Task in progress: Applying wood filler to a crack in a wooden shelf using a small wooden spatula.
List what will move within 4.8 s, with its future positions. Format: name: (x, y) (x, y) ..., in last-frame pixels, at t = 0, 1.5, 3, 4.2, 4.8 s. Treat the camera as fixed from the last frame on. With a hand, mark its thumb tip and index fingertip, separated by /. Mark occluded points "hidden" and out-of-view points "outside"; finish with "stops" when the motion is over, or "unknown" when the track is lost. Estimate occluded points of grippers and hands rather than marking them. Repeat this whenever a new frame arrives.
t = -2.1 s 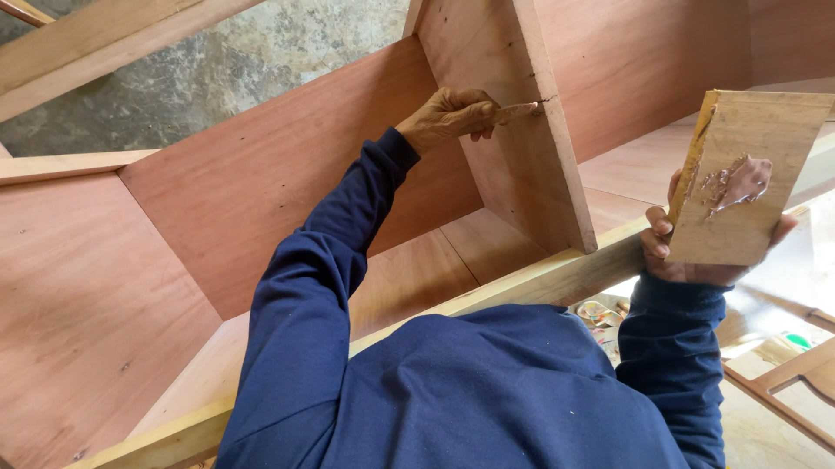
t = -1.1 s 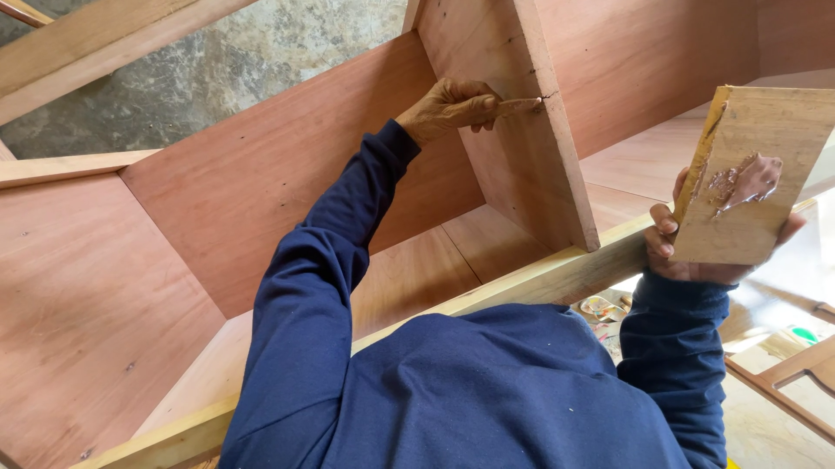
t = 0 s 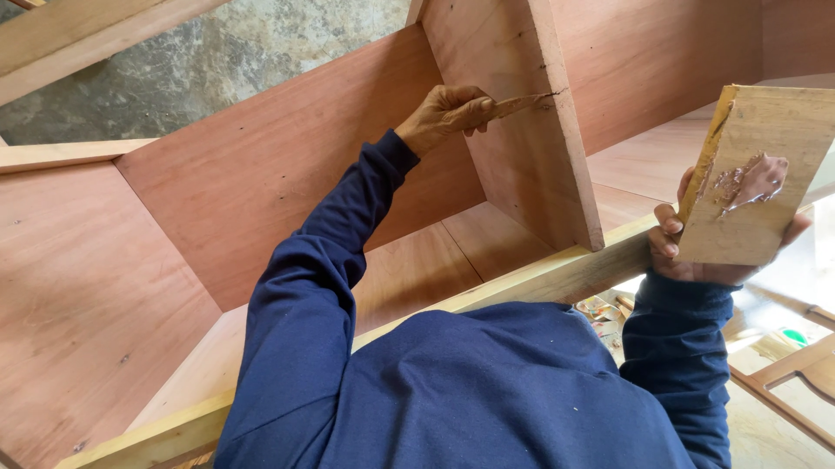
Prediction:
left hand: (488, 103)/(495, 117) (495, 125)/(497, 103) (501, 124)/(505, 104) (506, 124)/(508, 102) (503, 117)/(505, 96)

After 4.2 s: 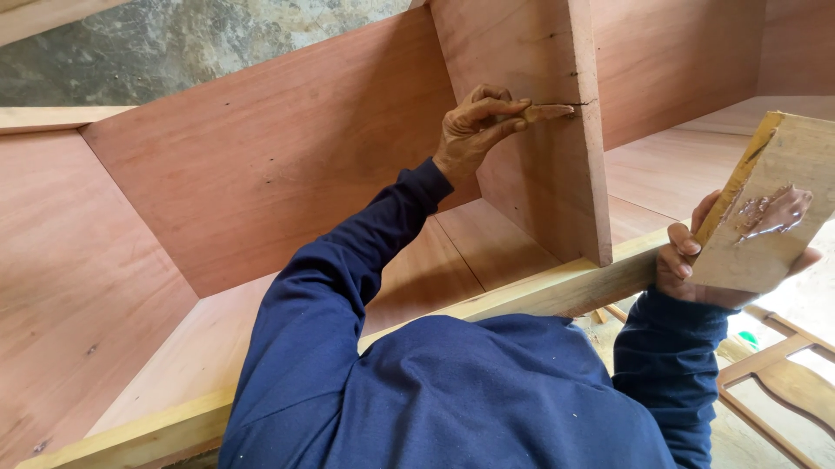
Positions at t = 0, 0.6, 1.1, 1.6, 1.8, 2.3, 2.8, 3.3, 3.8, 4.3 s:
small wooden spatula: (530, 115) (525, 105) (538, 114) (537, 116) (536, 115) (533, 110) (537, 113) (529, 98) (503, 115) (514, 120)
left hand: (519, 128)/(524, 106) (516, 121)/(520, 99) (527, 127)/(531, 106) (527, 130)/(531, 111) (527, 128)/(531, 107) (524, 124)/(527, 105) (529, 126)/(532, 108) (522, 118)/(525, 102) (497, 132)/(509, 116) (503, 123)/(513, 129)
right hand: (822, 253)/(741, 192) (824, 254)/(743, 199) (816, 260)/(747, 203) (820, 257)/(743, 199) (824, 254)/(747, 195) (822, 258)/(752, 202) stops

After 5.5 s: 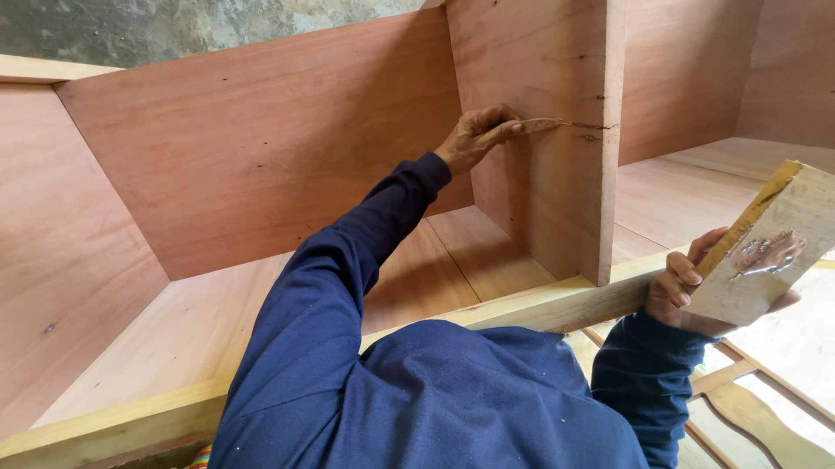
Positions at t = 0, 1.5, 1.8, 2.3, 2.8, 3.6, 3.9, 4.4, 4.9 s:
small wooden spatula: (524, 126) (516, 126) (511, 123) (507, 131) (517, 128) (517, 129) (525, 133) stops
left hand: (517, 125)/(524, 129) (510, 135)/(517, 116) (504, 134)/(512, 116) (501, 136)/(509, 122) (507, 128)/(516, 131) (508, 129)/(516, 134) (514, 132)/(523, 137) stops

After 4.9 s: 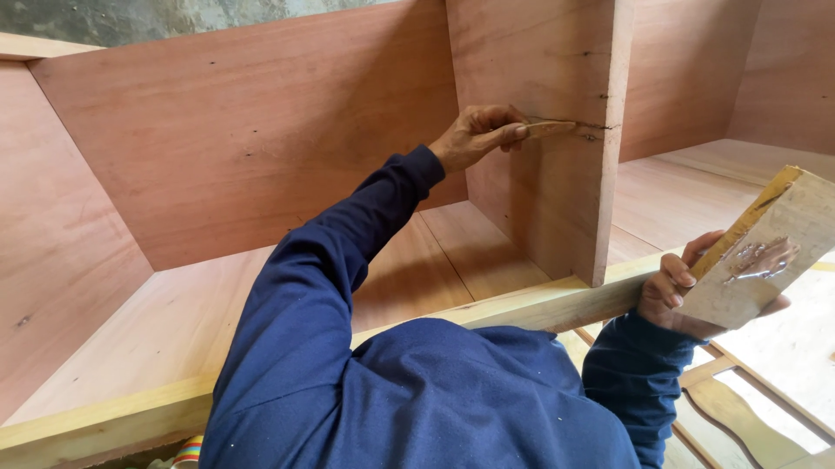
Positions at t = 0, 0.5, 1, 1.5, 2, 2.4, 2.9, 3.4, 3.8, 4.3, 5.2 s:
small wooden spatula: (531, 130) (528, 131) (505, 128) (596, 185) (683, 195) (698, 210) (696, 205) (660, 216) (724, 224) (601, 182) (481, 158)
wooden board with pink filler: (762, 251) (760, 251) (760, 251) (719, 227) (720, 231) (721, 235) (721, 236) (721, 235) (724, 234) (720, 229) (711, 230)
left hand: (518, 130)/(526, 135) (516, 131)/(524, 136) (497, 126)/(503, 129) (601, 189)/(604, 182) (705, 246)/(714, 227) (712, 256)/(720, 244) (704, 251)/(707, 241) (681, 240)/(665, 221) (728, 228)/(727, 227) (605, 182)/(613, 184) (482, 149)/(497, 154)
right hand: (782, 303)/(745, 238) (781, 304)/(744, 239) (781, 302)/(741, 239) (765, 284)/(713, 226) (767, 277)/(712, 231) (771, 278)/(719, 231) (769, 279)/(717, 233) (768, 279)/(710, 229) (768, 278)/(715, 231) (763, 279)/(706, 226) (762, 283)/(696, 228)

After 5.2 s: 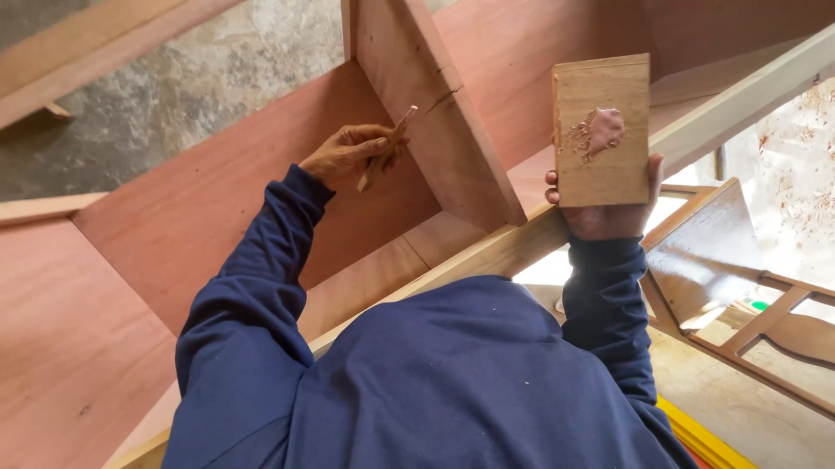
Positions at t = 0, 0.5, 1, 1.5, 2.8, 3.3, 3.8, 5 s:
small wooden spatula: (388, 147) (385, 153) (422, 123) (430, 113) (430, 117) (432, 115) (434, 114) (427, 115)
wooden board with pink filler: (601, 132) (606, 131) (622, 126) (621, 128) (613, 132) stops
left hand: (382, 139)/(402, 140) (380, 143)/(401, 140) (412, 127)/(426, 116) (421, 117)/(438, 111) (426, 124)/(428, 116) (427, 123)/(428, 114) (428, 121)/(430, 112) (421, 125)/(421, 117)
right hand: (665, 157)/(591, 136) (665, 155)/(595, 127) (675, 154)/(610, 121) (675, 156)/(612, 121) (667, 158)/(600, 123) stops

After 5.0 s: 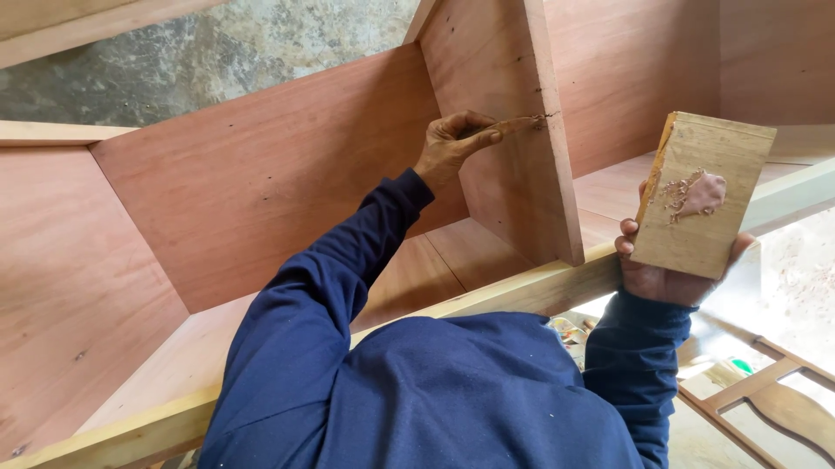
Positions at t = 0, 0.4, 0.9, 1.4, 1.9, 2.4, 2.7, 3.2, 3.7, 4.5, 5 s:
small wooden spatula: (501, 128) (506, 128) (500, 126) (506, 125) (500, 128) (493, 129) (497, 129) (489, 122) (497, 108) (564, 179) (580, 222)
wooden board with pink filler: (702, 195) (702, 196) (703, 195) (704, 195) (705, 196) (705, 197) (705, 197) (707, 196) (702, 196) (695, 213) (698, 247)
left hand: (493, 137)/(494, 128) (499, 137)/(500, 127) (492, 136)/(493, 128) (498, 133)/(500, 124) (494, 136)/(495, 129) (488, 135)/(488, 127) (495, 135)/(495, 127) (487, 132)/(486, 127) (488, 121)/(490, 116) (595, 211)/(627, 191) (613, 258)/(661, 259)
right hand: (753, 237)/(693, 182) (753, 237)/(692, 183) (754, 238)/(694, 184) (755, 238)/(695, 184) (755, 237)/(694, 185) (757, 238)/(693, 183) (756, 239)/(691, 184) (757, 237)/(694, 183) (757, 237)/(692, 182) (782, 263)/(685, 210) (793, 292)/(696, 231)

